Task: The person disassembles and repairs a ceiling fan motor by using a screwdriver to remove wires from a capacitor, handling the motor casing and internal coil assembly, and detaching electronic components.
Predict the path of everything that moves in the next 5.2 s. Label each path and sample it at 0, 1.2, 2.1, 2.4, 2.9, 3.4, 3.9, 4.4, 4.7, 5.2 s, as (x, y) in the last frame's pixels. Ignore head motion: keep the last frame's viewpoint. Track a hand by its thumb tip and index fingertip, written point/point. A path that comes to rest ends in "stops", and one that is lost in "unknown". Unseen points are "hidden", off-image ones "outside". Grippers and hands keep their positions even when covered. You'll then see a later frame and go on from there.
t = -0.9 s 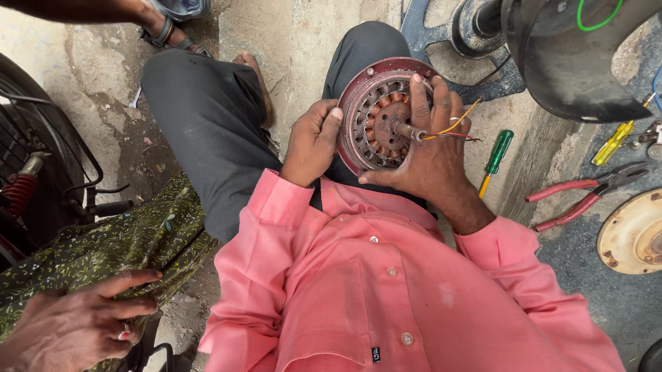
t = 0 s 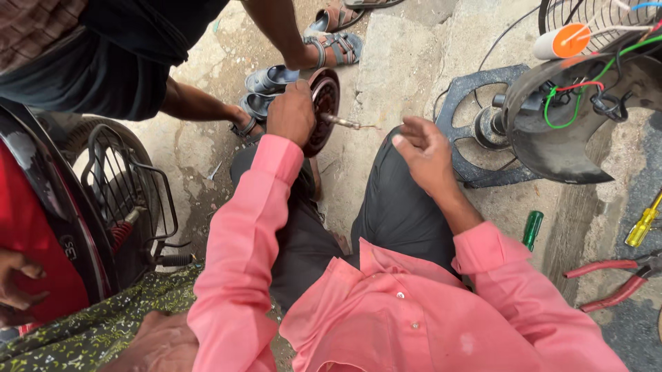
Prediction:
maroon fan motor casing with coil assembly: (323, 112) (362, 113) (316, 52) (247, 71) (224, 76) (218, 72) (165, 59) hidden hidden hidden
maroon metal ring: hidden hidden (352, 164) (352, 164) (352, 164) (341, 148) (344, 143) (598, 228) outside outside
left hand: (305, 94)/(301, 94) (371, 120)/(372, 105) (279, 88)/(285, 79) (241, 120)/(237, 109) (220, 125)/(218, 116) (218, 129)/(219, 114) (211, 129)/(219, 110) (239, 99)/(243, 85) (276, 82)/(278, 68) (291, 75)/(290, 62)
right hand: (396, 138)/(404, 118) (399, 134)/(399, 123) (402, 139)/(400, 125) (361, 150)/(363, 135) (328, 178)/(347, 130) (319, 151)/(358, 122) (385, 121)/(338, 114) (647, 265)/(610, 191) (661, 313)/outside (602, 312)/(633, 324)

